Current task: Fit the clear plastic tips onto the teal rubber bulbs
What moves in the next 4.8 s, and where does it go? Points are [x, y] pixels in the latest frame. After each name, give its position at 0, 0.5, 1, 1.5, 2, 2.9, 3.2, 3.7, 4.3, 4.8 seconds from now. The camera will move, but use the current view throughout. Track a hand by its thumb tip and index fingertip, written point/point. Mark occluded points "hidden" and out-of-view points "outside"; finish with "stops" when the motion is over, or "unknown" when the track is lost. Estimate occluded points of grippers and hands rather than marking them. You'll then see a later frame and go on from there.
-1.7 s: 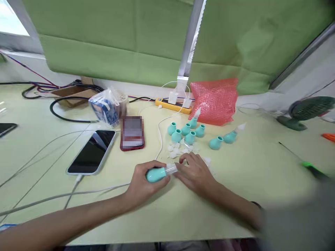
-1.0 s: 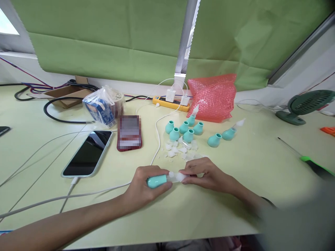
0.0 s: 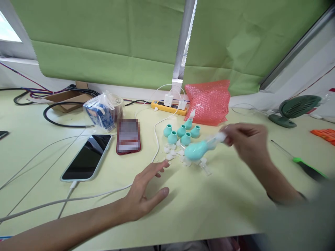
teal rubber bulb: [196, 151] [207, 132] stops
translucent pointed nozzle tip: [221, 137] [213, 124] stops
left hand: [166, 189]/[171, 164] [164, 186]/[174, 181] [164, 187]/[172, 189] [163, 187]/[172, 186] [163, 185]/[171, 180] [167, 184]/[168, 175] [167, 184]/[168, 178] stops
right hand: [222, 129]/[221, 135] [212, 120]/[215, 123] [172, 166]/[166, 156] [174, 157]/[167, 152] [178, 150]/[170, 146] [176, 168]/[173, 167] [175, 175]/[172, 175] [175, 180]/[170, 178] [173, 182]/[170, 181] [173, 183]/[169, 179]

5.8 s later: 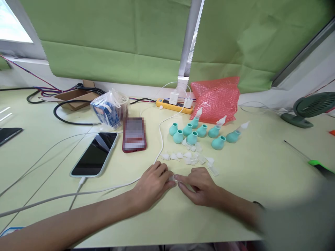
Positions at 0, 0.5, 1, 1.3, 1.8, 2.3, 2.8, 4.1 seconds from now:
left hand: [174, 181]/[170, 180] [177, 183]/[178, 175] [174, 181]/[179, 172] [172, 180]/[177, 175] [173, 180]/[177, 179] [172, 180]/[176, 180] [172, 178]/[172, 179] [173, 176]/[177, 175]
right hand: [182, 183]/[174, 177] [181, 182]/[178, 174] [180, 182]/[180, 179] stops

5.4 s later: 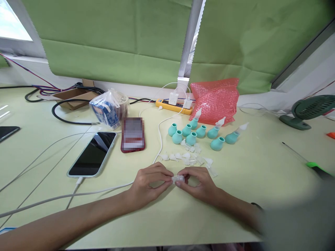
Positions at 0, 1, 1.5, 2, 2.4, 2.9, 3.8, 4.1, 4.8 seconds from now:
left hand: [171, 183]/[175, 183] [169, 180]/[177, 179] [170, 180]/[178, 174] [171, 179]/[178, 173] [173, 179]/[177, 176] [172, 181]/[176, 177] [170, 185]/[178, 177] [171, 188]/[178, 175] [174, 186]/[177, 173]
right hand: [177, 184]/[180, 181] [177, 183]/[179, 180] [178, 182]/[180, 180] [178, 183]/[180, 180] [178, 183]/[181, 180] [179, 182]/[180, 178] [179, 178]/[177, 182] [180, 175]/[178, 182] [178, 188]/[175, 184]

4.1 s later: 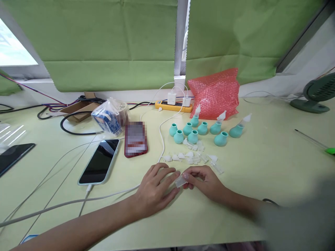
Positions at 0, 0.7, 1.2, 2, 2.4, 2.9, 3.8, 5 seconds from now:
teal rubber bulb: [193, 137] [193, 137] [193, 137] [193, 137] [193, 137] [193, 137] [194, 135] [195, 175]
clear plastic collar tip: [181, 181] [178, 181] [178, 181] [178, 182] [179, 180] [179, 180] [176, 175] [177, 175]
left hand: [175, 189]/[180, 176] [177, 187]/[179, 174] [177, 188]/[179, 176] [176, 188]/[178, 178] [172, 187]/[178, 172] [177, 187]/[180, 178] [175, 183]/[177, 172] [179, 178]/[177, 173]
right hand: [183, 175]/[182, 183] [182, 188]/[179, 185] [181, 187]/[180, 184] [182, 189]/[179, 182] [183, 187]/[181, 179] [185, 185]/[182, 179] [192, 150]/[194, 133] [189, 177]/[185, 168]

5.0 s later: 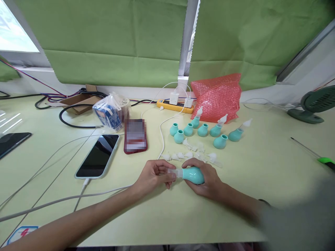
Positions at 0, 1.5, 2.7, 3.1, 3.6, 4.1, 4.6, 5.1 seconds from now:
teal rubber bulb: [194, 175] [195, 176] [206, 140] stops
clear plastic collar tip: [176, 174] [183, 176] [205, 129] [208, 133] stops
clear plastic collar tip: hidden hidden hidden hidden [189, 160] [186, 163] [186, 168] [184, 171]
left hand: [179, 177]/[176, 171] [179, 183]/[186, 177] [175, 174]/[181, 170] [174, 175]/[183, 165] [174, 170]/[180, 155] [174, 176]/[173, 171] [161, 161]/[162, 159] [171, 164]/[171, 163]
right hand: [188, 176]/[184, 167] [186, 186]/[182, 174] [205, 138]/[211, 131] [206, 138]/[212, 139] [194, 164]/[193, 163] [189, 168]/[190, 168] [191, 172]/[185, 168] [189, 176]/[183, 171]

